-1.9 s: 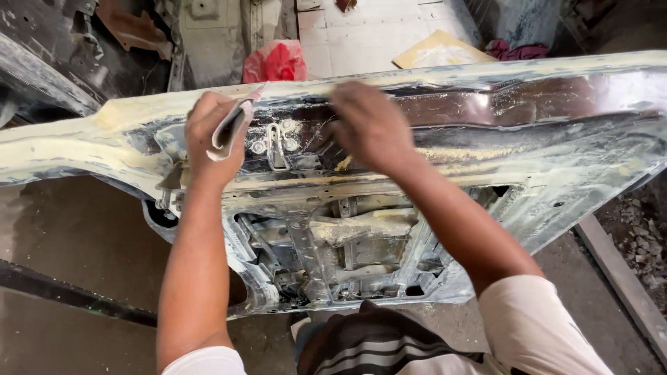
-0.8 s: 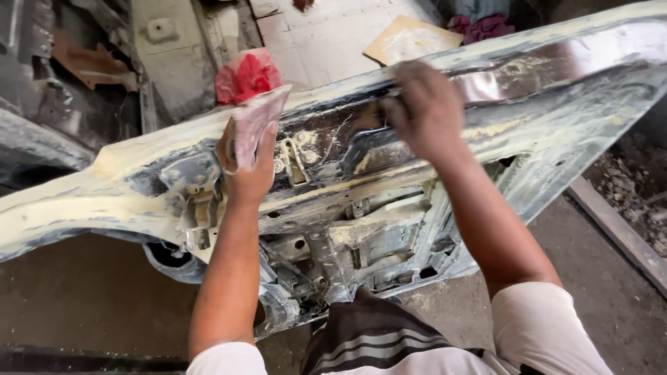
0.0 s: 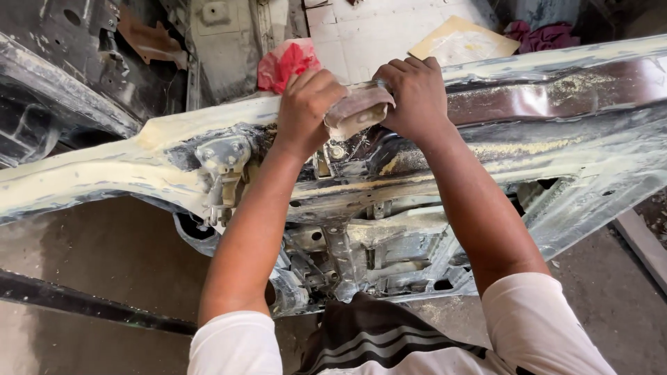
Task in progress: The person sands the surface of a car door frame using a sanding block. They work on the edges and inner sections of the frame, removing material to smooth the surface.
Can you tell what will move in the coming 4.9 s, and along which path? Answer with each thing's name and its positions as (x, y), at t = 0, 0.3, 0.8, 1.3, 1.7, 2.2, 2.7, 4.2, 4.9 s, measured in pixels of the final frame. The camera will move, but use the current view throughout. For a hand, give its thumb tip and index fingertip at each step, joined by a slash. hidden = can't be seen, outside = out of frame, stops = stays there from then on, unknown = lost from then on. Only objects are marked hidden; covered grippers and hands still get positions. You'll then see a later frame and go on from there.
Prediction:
folded maroon sandpaper: (357, 110) (315, 107) (358, 100) (308, 103) (310, 107) (293, 117) (337, 111) (289, 133) (331, 126)
left hand: (348, 103)/(338, 97) (334, 100)/(316, 95) (349, 89)/(337, 90) (327, 100)/(310, 97) (329, 105)/(307, 100) (309, 110)/(289, 105) (353, 103)/(327, 99) (275, 110)/(281, 106) (317, 103)/(320, 105)
right hand: (373, 109)/(383, 86) (356, 114)/(386, 86) (365, 116)/(387, 87) (358, 115)/(386, 85) (359, 115)/(388, 87) (358, 114)/(385, 76) (361, 116)/(388, 72) stops

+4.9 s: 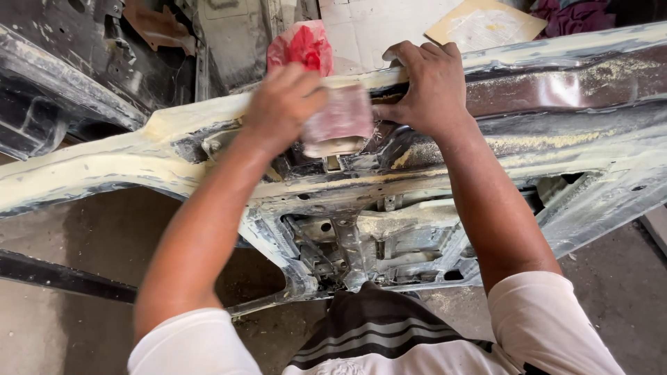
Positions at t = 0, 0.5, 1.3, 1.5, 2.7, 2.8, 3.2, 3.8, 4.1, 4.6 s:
folded maroon sandpaper: (337, 120) (271, 131) (177, 128) (173, 129) (255, 91) (226, 96) (222, 93) (212, 103) (230, 81) (215, 98)
left hand: (322, 95)/(325, 98) (254, 111)/(253, 115) (190, 131)/(183, 114) (184, 121)/(179, 117) (247, 90)/(243, 95) (235, 98)/(223, 108) (228, 97)/(219, 101) (215, 117)/(204, 114) (223, 121)/(205, 105) (207, 144)/(158, 104)
right hand: (366, 107)/(392, 60) (366, 118)/(392, 61) (368, 85)/(387, 72) (385, 77)/(394, 32) (298, 114)/(321, 80) (300, 111)/(323, 83) (298, 109)/(321, 86) (257, 116)/(257, 65) (240, 99)/(230, 80) (222, 99)/(227, 92)

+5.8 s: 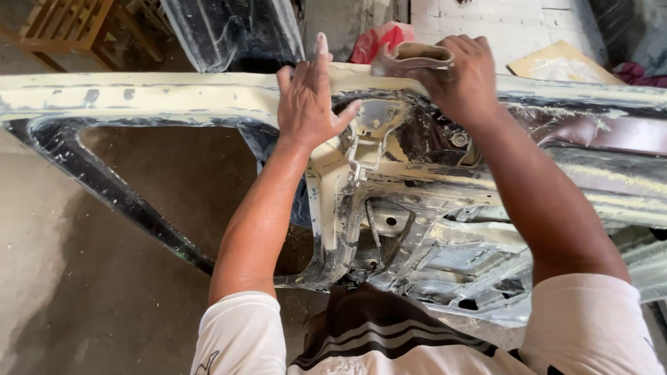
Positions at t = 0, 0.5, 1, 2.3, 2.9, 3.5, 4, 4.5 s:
folded maroon sandpaper: (413, 59) (413, 60) (392, 60) (428, 55) (373, 50) (380, 53) (394, 51) (414, 46)
right hand: (411, 73)/(430, 62) (412, 73)/(431, 64) (397, 74)/(410, 63) (426, 75)/(435, 48) (390, 69)/(399, 61) (394, 68)/(411, 37) (412, 70)/(416, 70) (427, 72)/(430, 66)

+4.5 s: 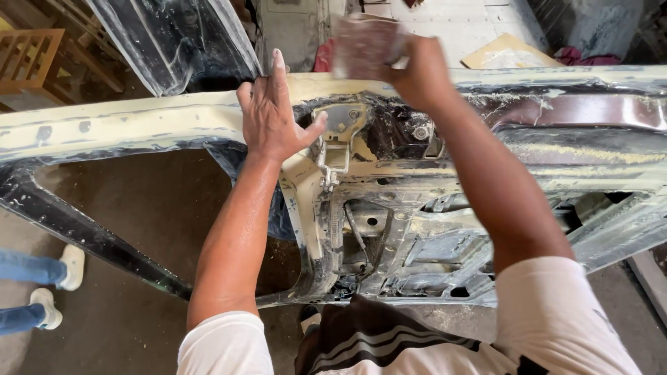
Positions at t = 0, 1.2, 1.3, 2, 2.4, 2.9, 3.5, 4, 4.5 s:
folded maroon sandpaper: (367, 48) (400, 40) (338, 42) (368, 41) (338, 37) (367, 54) (349, 53) (355, 50) (380, 43)
left hand: (323, 113)/(273, 51) (324, 112)/(274, 52) (325, 112)/(276, 52) (324, 113)/(278, 52) (326, 114)/(279, 52) (371, 77)/(337, 6) (353, 69)/(343, 63) (352, 67)/(340, 59) (380, 65)/(367, 50)
right hand: (383, 71)/(385, 65) (405, 68)/(407, 57) (351, 66)/(362, 55) (381, 66)/(387, 56) (358, 56)/(367, 47) (379, 79)/(382, 51) (406, 100)/(441, 69) stops

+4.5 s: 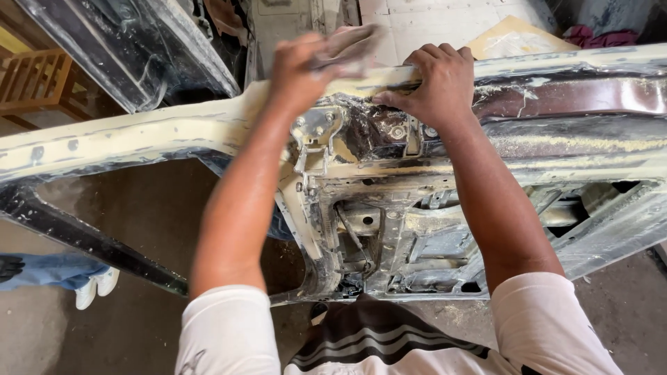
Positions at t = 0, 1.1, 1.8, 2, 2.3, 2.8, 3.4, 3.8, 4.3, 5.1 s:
folded maroon sandpaper: (345, 51) (304, 64) (375, 50) (327, 57) (343, 51) (322, 62) (291, 55) (304, 93) (313, 103) (324, 100)
left hand: (347, 73)/(333, 59) (304, 85)/(284, 73) (365, 75)/(351, 61) (329, 80)/(309, 65) (340, 71)/(328, 50) (319, 84)/(301, 69) (294, 78)/(278, 70) (315, 87)/(297, 86) (318, 92)/(300, 92) (319, 89)/(309, 89)
right hand: (378, 106)/(412, 73) (378, 109)/(413, 72) (382, 106)/(414, 70) (381, 108)/(414, 71) (381, 108)/(415, 70) (400, 107)/(436, 64) (397, 110)/(439, 67) stops

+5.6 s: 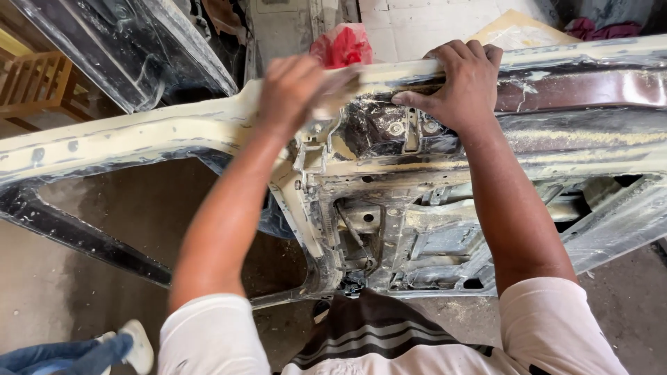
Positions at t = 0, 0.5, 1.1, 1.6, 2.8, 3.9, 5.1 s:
folded maroon sandpaper: (333, 92) (350, 86) (288, 93) (305, 89) (331, 75) (333, 76) (323, 76)
left hand: (334, 81)/(322, 83) (355, 79)/(341, 77) (287, 84)/(272, 86) (322, 83)/(301, 85) (332, 72)/(312, 80) (315, 75)/(315, 76) (311, 70)/(297, 80)
right hand: (395, 105)/(435, 61) (397, 106)/(437, 63) (396, 109)/(438, 65) (397, 106)/(439, 62) (399, 106)/(438, 65) (353, 123)/(377, 55) (355, 125)/(387, 37)

